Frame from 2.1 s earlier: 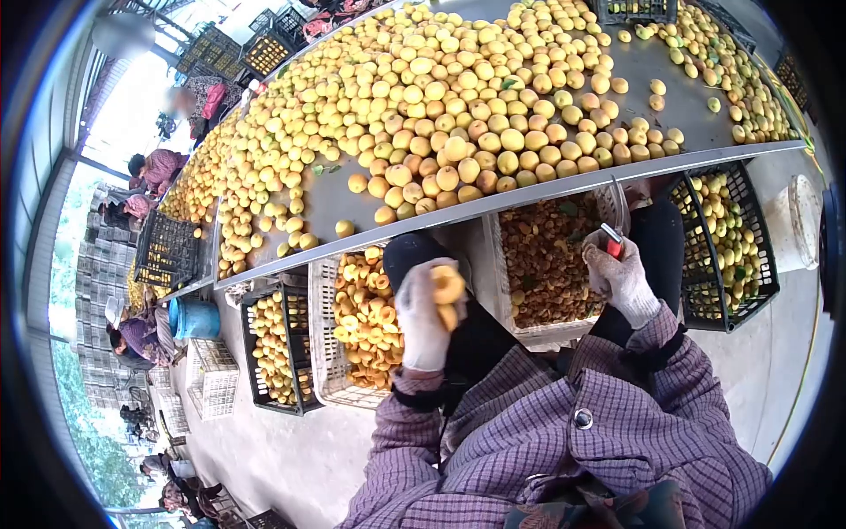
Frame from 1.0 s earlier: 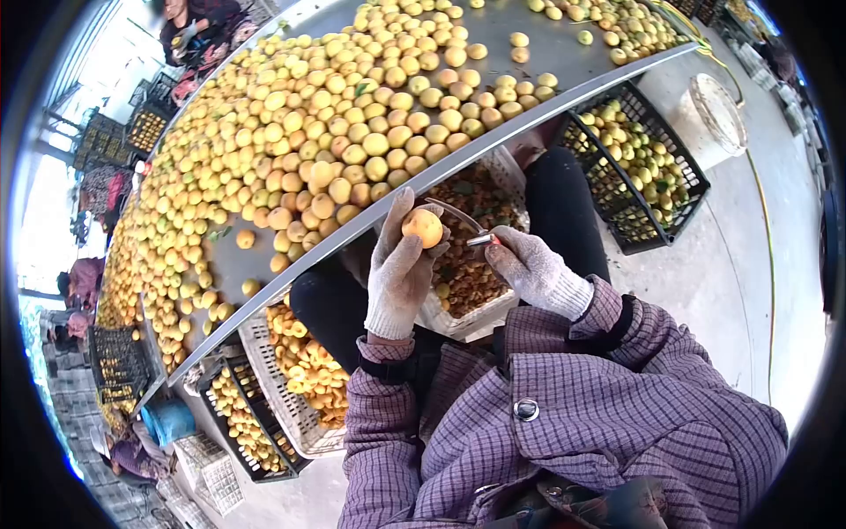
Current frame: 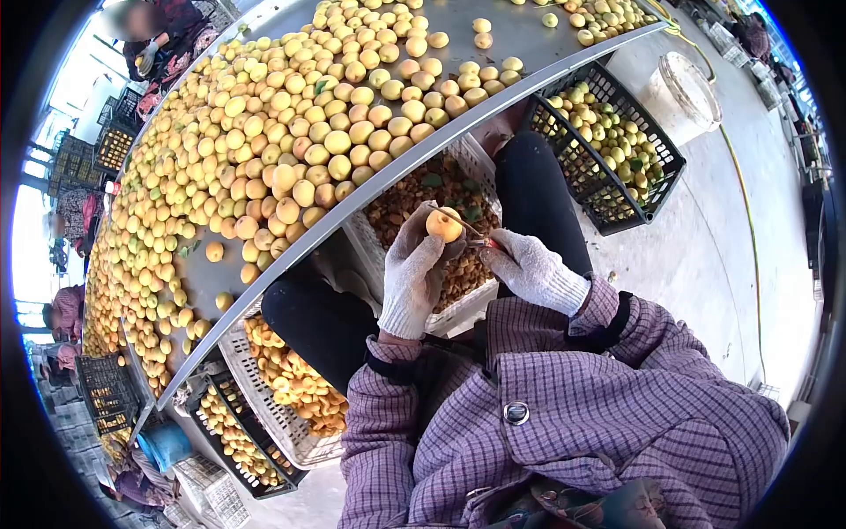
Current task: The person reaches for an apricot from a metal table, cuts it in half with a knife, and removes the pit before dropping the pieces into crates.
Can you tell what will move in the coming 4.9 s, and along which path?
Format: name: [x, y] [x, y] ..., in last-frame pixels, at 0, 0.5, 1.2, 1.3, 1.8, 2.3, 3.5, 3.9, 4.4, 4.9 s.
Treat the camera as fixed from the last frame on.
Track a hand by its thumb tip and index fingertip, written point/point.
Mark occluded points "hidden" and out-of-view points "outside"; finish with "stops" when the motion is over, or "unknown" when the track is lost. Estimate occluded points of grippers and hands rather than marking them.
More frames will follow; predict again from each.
red-handled curved knife: [476, 237] [470, 245] [455, 240] [453, 238] [459, 231] [459, 236] [455, 234] [452, 219] [444, 233] [431, 227]
left hand: [437, 233]/[433, 205] [436, 236]/[437, 209] [424, 226]/[454, 213] [420, 221]/[449, 212] [435, 223]/[453, 213] [428, 218]/[440, 208] [418, 219]/[452, 223] [420, 223]/[456, 217] [415, 231]/[445, 226] [422, 227]/[435, 222]
right hand: [484, 254]/[487, 252] [476, 267]/[485, 259] [465, 263]/[476, 250] [467, 258]/[476, 247] [464, 247]/[475, 248] [461, 251]/[474, 259] [455, 253]/[467, 257] [460, 237]/[464, 237] [450, 255]/[467, 246] [448, 245]/[463, 233]

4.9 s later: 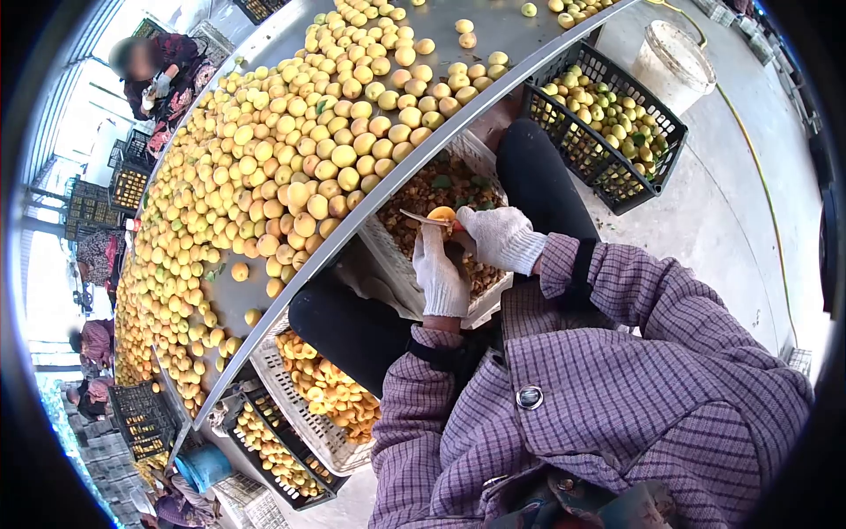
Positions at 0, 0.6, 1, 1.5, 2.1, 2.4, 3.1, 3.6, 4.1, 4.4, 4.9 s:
red-handled curved knife: [439, 224] [464, 199] [473, 191] [471, 194] [501, 169] [490, 174] [495, 158] [432, 253] [447, 211] [453, 216] [459, 226]
yellow-orange apricot: [442, 221] [465, 231] [467, 235] [466, 235] [484, 252] [482, 256] [474, 260] [425, 234] hidden hidden hidden
left hand: [429, 223]/[441, 217] [445, 221]/[472, 208] [456, 231]/[469, 210] [455, 234]/[471, 200] [474, 253]/[491, 211] [481, 235]/[488, 219] [475, 231]/[473, 216] [408, 235]/[420, 219] [226, 323]/[220, 321] [236, 273]/[232, 267] [249, 268]/[239, 259]
right hand: [457, 238]/[470, 225] [463, 228]/[470, 212] [473, 215]/[471, 212] [474, 220]/[483, 204] [471, 189]/[475, 200] [463, 191]/[467, 207] [467, 170]/[473, 194] [447, 280]/[445, 252] [463, 230]/[461, 214] [471, 233]/[464, 224] [473, 238]/[465, 237]

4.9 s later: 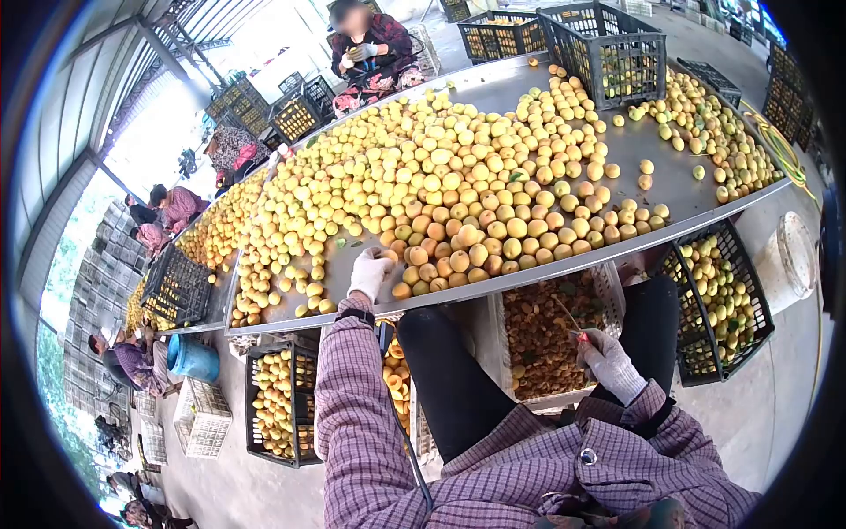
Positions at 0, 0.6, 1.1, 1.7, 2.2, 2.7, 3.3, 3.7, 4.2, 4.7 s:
red-handled curved knife: [578, 331] [614, 325] [609, 329] [593, 336] [587, 335] stops
yellow-orange apricot: [387, 258] [586, 306] [596, 315] [582, 322] stops
left hand: [391, 262]/[384, 249] [579, 312]/[586, 295] [595, 319]/[598, 304] [579, 325]/[582, 308] [581, 326]/[585, 310] [578, 315]/[588, 316] [570, 307]/[590, 308] [577, 313]/[592, 314] [574, 313]/[590, 316] [579, 315]/[588, 320]
right hand: [582, 345]/[577, 342] [617, 339]/[609, 350] [612, 343]/[603, 349] [594, 350]/[589, 354] [588, 347]/[589, 357] [590, 346]/[588, 352] [582, 354]/[582, 361] [585, 349]/[586, 356] stops

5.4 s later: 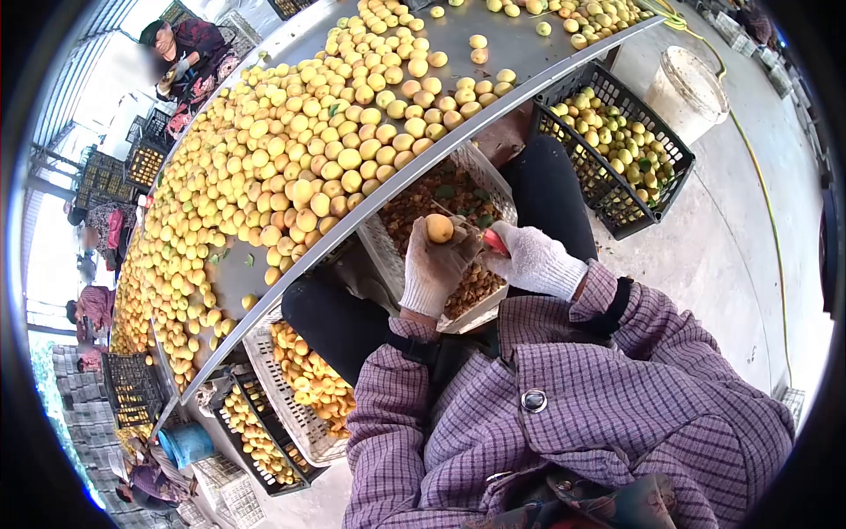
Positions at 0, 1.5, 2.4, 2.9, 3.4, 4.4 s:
red-handled curved knife: [478, 231] [466, 213] [521, 155] [518, 176] [513, 195] [482, 185]
yellow-orange apricot: [439, 229] [453, 236] [483, 266] [485, 283] [489, 277] [460, 254]
left hand: [417, 219]/[453, 220] [411, 223]/[449, 213] [458, 229]/[499, 249] [454, 230]/[480, 225] [468, 237]/[493, 241] [424, 227]/[466, 226]
right hand: [485, 265]/[492, 240] [477, 215]/[465, 248] [487, 180]/[482, 176] [488, 180]/[486, 202] [477, 202]/[475, 213] [462, 207]/[465, 201]

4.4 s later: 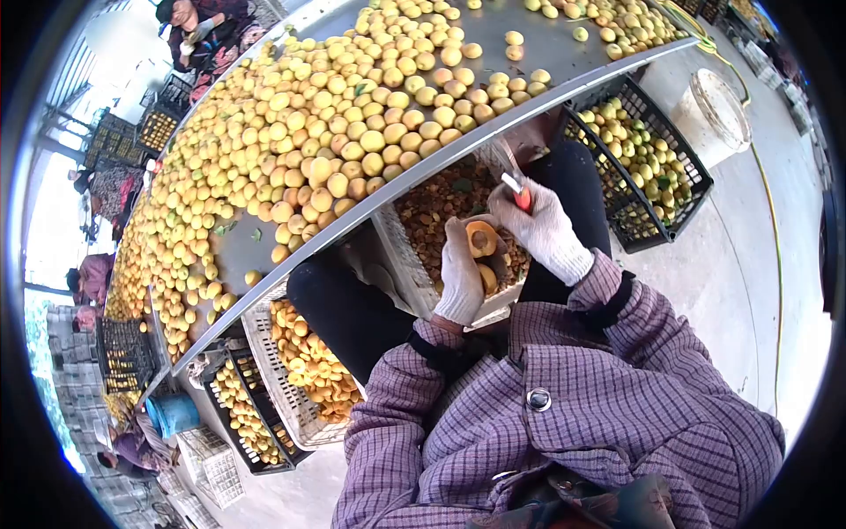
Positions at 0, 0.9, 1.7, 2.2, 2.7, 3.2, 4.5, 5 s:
red-handled curved knife: [514, 184] [475, 214] [484, 220] [501, 219] [501, 235] [512, 254] [500, 253] [488, 240]
yellow-orange apricot: [280, 254] [280, 254] [408, 223] [482, 243] [483, 247] [493, 265] [468, 240] [464, 232]
left hand: [449, 220]/[490, 223] [244, 277]/[237, 275] [393, 228]/[407, 190] [484, 256]/[488, 212] [498, 268]/[493, 226] [503, 285]/[504, 247] [471, 248]/[473, 212] [465, 233]/[476, 213]
right hand: [492, 204]/[495, 199] [481, 235]/[484, 215] [479, 240]/[477, 245] [492, 247]/[499, 223] [507, 253]/[502, 253] [511, 267]/[508, 279] [505, 272]/[512, 274] [490, 261]/[500, 260]

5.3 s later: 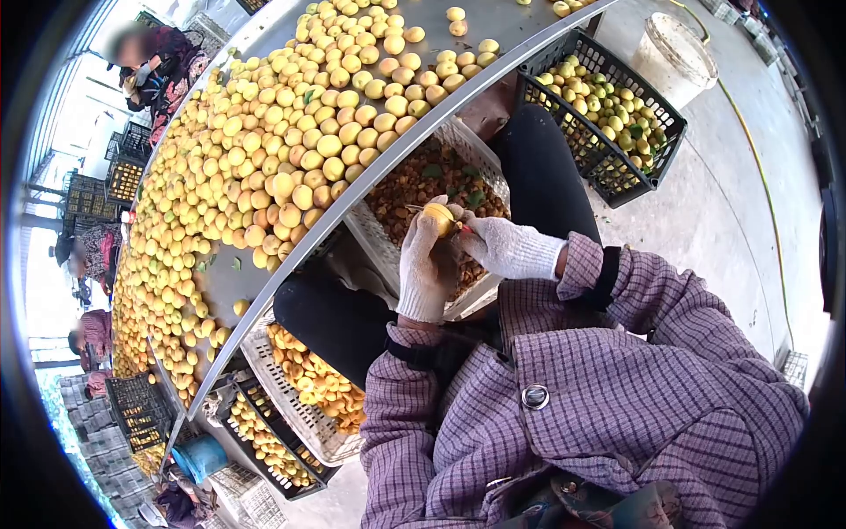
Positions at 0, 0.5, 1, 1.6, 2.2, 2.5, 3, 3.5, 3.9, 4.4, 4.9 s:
red-handled curved knife: [453, 222] [451, 217] [458, 216] [456, 214] [453, 225] [471, 200] [454, 250] [434, 226] [477, 169] [471, 163] [524, 143]
yellow-orange apricot: [438, 220] [435, 215] [432, 212] [443, 212] [438, 219] [441, 218] [445, 217] [449, 216] [453, 215] [446, 239] [483, 256]
left hand: [424, 217]/[444, 202] [418, 211]/[443, 200] [418, 208]/[435, 195] [424, 208]/[455, 202] [411, 213]/[448, 208] [413, 207]/[456, 196] [452, 215]/[474, 221] [420, 221]/[443, 215] [415, 215]/[450, 205] [416, 216]/[448, 203] [455, 217]/[496, 226]
right hand: [458, 242]/[473, 240] [457, 232]/[467, 234] [462, 233]/[471, 235] [463, 234]/[475, 236] [457, 243]/[474, 245] [478, 243]/[481, 191] [474, 262]/[474, 229] [440, 245]/[446, 222] [469, 187]/[462, 197] [462, 192]/[450, 183] [490, 144]/[480, 169]

